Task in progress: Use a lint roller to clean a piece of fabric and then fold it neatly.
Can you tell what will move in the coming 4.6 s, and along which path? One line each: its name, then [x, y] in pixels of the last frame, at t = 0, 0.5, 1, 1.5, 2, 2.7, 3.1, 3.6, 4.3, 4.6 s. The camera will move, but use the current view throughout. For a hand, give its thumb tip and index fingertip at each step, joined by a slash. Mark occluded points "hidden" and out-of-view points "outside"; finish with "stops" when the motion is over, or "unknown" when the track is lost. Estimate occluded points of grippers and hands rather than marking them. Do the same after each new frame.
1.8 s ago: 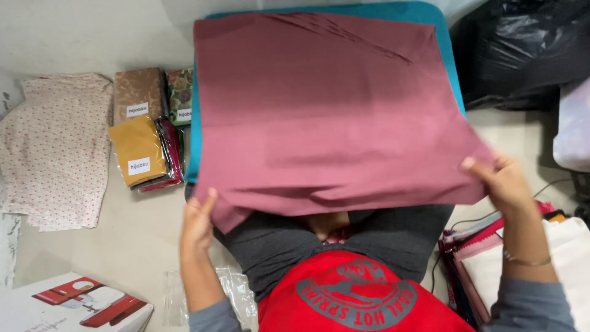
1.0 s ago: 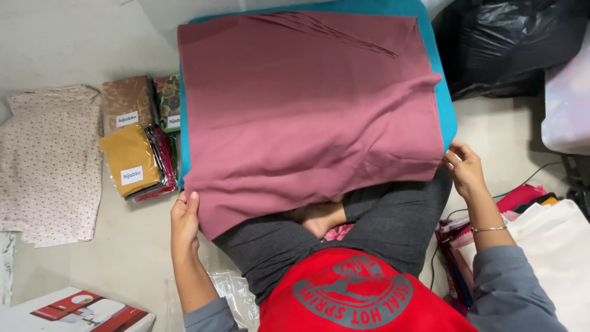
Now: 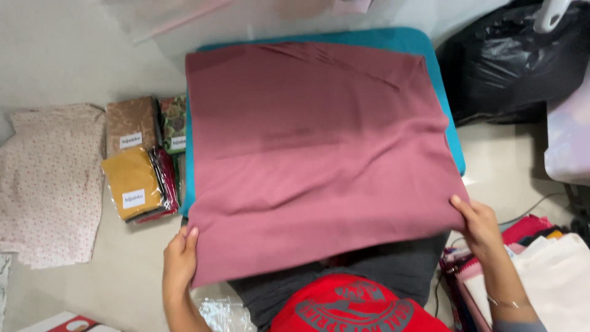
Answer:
dusty pink fabric: [318, 155] [310, 144] [311, 147] [311, 138] [311, 136] [314, 138] [317, 149] [317, 131] stops
white and gray lint roller: [552, 13] [552, 13] [552, 13] [514, 35] [372, 83] [373, 83] [373, 83] [367, 99] [404, 94] [385, 61]
left hand: [196, 229]/[197, 231] [324, 155]/[325, 143] [370, 94]/[378, 66] [307, 115]/[300, 88] [215, 207]/[194, 205] [202, 227]/[203, 226] [218, 195]/[199, 183] [273, 140]/[256, 117] stops
right hand: [455, 199]/[446, 200] [529, 255]/[492, 222] outside [515, 75]/[528, 48] [398, 108]/[404, 86] [434, 185]/[427, 179] [439, 137]/[453, 125] [384, 122]/[373, 97] [413, 109]/[410, 89] [393, 80]/[394, 60]

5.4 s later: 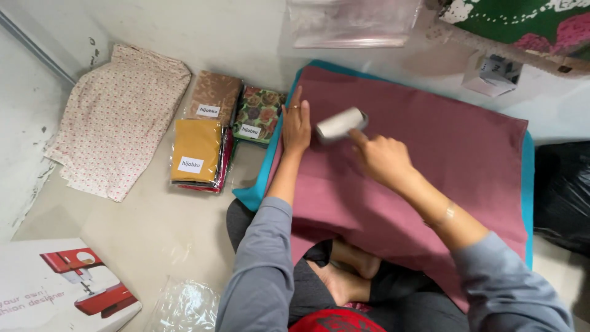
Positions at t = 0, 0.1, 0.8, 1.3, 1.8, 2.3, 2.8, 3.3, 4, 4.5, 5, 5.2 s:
white and gray lint roller: [344, 128] [334, 110] [323, 87] [334, 118] [371, 122] [389, 140] [421, 135] [463, 126] [493, 181] [502, 144] [467, 131] [455, 135]
left hand: [308, 104]/[302, 88] [302, 104]/[297, 87] [293, 104]/[286, 84] [307, 105]/[302, 82] [330, 121]/[322, 96] stops
right hand: [356, 149]/[353, 129] [344, 132]/[342, 113] [327, 111]/[330, 88] [340, 140]/[343, 115] [372, 150]/[378, 128] [392, 171]/[397, 140] [424, 159]/[430, 137] [463, 144]/[469, 132] [495, 193]/[500, 188] [504, 173]/[509, 156] [497, 160]/[488, 134] [488, 165]/[478, 139]

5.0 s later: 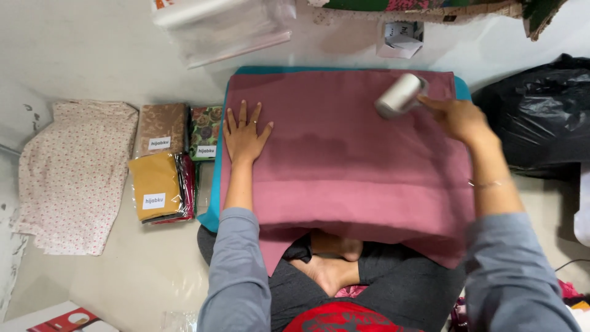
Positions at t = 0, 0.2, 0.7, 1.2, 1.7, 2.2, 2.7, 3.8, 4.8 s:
white and gray lint roller: [405, 98] [395, 106] [374, 133] [271, 134] [287, 165] [296, 182] [290, 102] [398, 154] [510, 115]
left hand: [272, 126]/[258, 104] [270, 126]/[257, 105] [255, 145]/[240, 126] [237, 143]/[223, 125] [204, 152]/[204, 124] [253, 147]/[237, 126] [261, 151]/[249, 129] [257, 152]/[244, 129] [256, 150]/[244, 127]
right hand: [437, 118]/[421, 97] [431, 125]/[414, 103] [414, 138]/[388, 126] [303, 138]/[282, 128] [328, 164]/[295, 158] [333, 200]/[306, 178] [307, 125]/[295, 100] [408, 180]/[408, 157] [523, 150]/[543, 123]

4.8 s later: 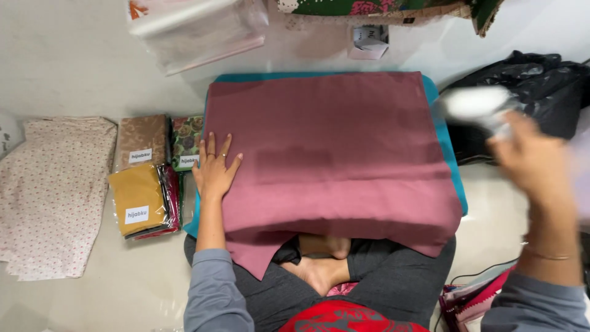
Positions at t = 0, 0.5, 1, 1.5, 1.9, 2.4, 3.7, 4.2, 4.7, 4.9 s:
dusty pink fabric: [324, 161] [324, 161] [328, 153] [327, 154] [327, 154] [335, 196] [338, 202] [331, 216] [336, 147] [336, 151]
white and gray lint roller: [479, 108] [499, 94] [519, 79] stops
left hand: [243, 158]/[229, 135] [243, 153]/[230, 132] [219, 127]/[202, 112] [215, 120]/[203, 116] [208, 107]/[198, 100] [203, 217]/[209, 210] [216, 194]/[213, 179] [140, 209]/[119, 209] [172, 80]/[160, 69] [196, 88]/[189, 78]
right hand: [494, 140]/[509, 113] [552, 30]/[550, 21] [531, 84]/[519, 82] [411, 101]/[421, 98] [423, 87]/[425, 82] [488, 165]/[481, 158] [450, 153]/[448, 152] unknown

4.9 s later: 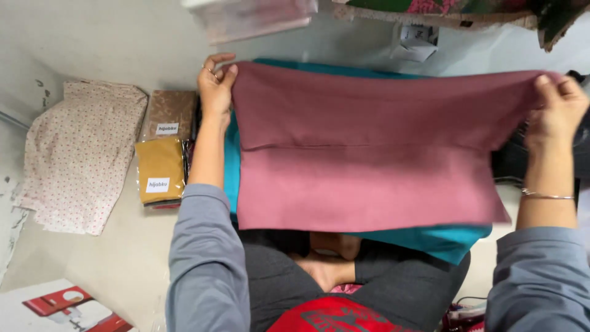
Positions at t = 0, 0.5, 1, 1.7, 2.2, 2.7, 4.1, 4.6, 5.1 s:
white and gray lint roller: [582, 103] [582, 103] [582, 103] [582, 103] [582, 103] hidden [259, 169] [260, 172] [269, 200]
left hand: [237, 67]/[231, 55] [241, 69]/[238, 60] [248, 95]/[233, 78] [253, 193]/[243, 193] [258, 190]/[237, 174] [284, 176]/[271, 151] [244, 170]/[234, 142] [225, 175]/[226, 144] [215, 178]/[222, 144]
right hand: [543, 75]/[547, 76] [495, 70]/[495, 71] [477, 111]/[488, 101] [489, 190]/[501, 179] [561, 149]/[559, 147] [552, 90]/[553, 85] [291, 174]/[285, 157] [290, 179]/[283, 160] [300, 206]/[289, 185]

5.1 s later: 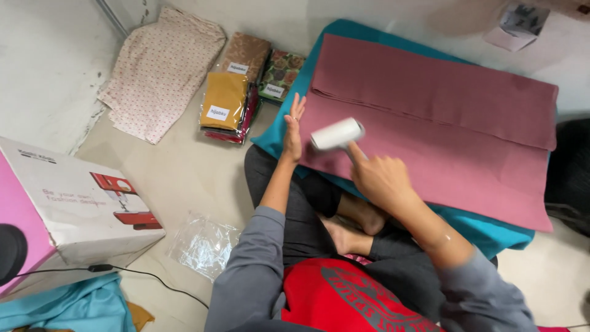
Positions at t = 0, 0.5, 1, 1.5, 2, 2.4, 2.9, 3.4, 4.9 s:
white and gray lint roller: [339, 138] [345, 157] [358, 151] [373, 154] [391, 150] [416, 176] [442, 174] [492, 194] [526, 117]
left hand: [285, 117]/[296, 93] [308, 119]/[316, 98] [327, 130]/[323, 108] [333, 135]/[326, 109] [334, 135]/[326, 109] [334, 135]/[326, 110] [334, 137]/[326, 112] [334, 138]/[327, 112] [367, 104]/[364, 80]
right hand: [356, 164]/[352, 141] [357, 186]/[356, 159] [365, 181]/[370, 155] [381, 185]/[388, 157] [399, 180]/[406, 154] [419, 210]/[431, 183] [446, 196]/[460, 179] [504, 214]/[518, 207] [514, 145]/[542, 124]

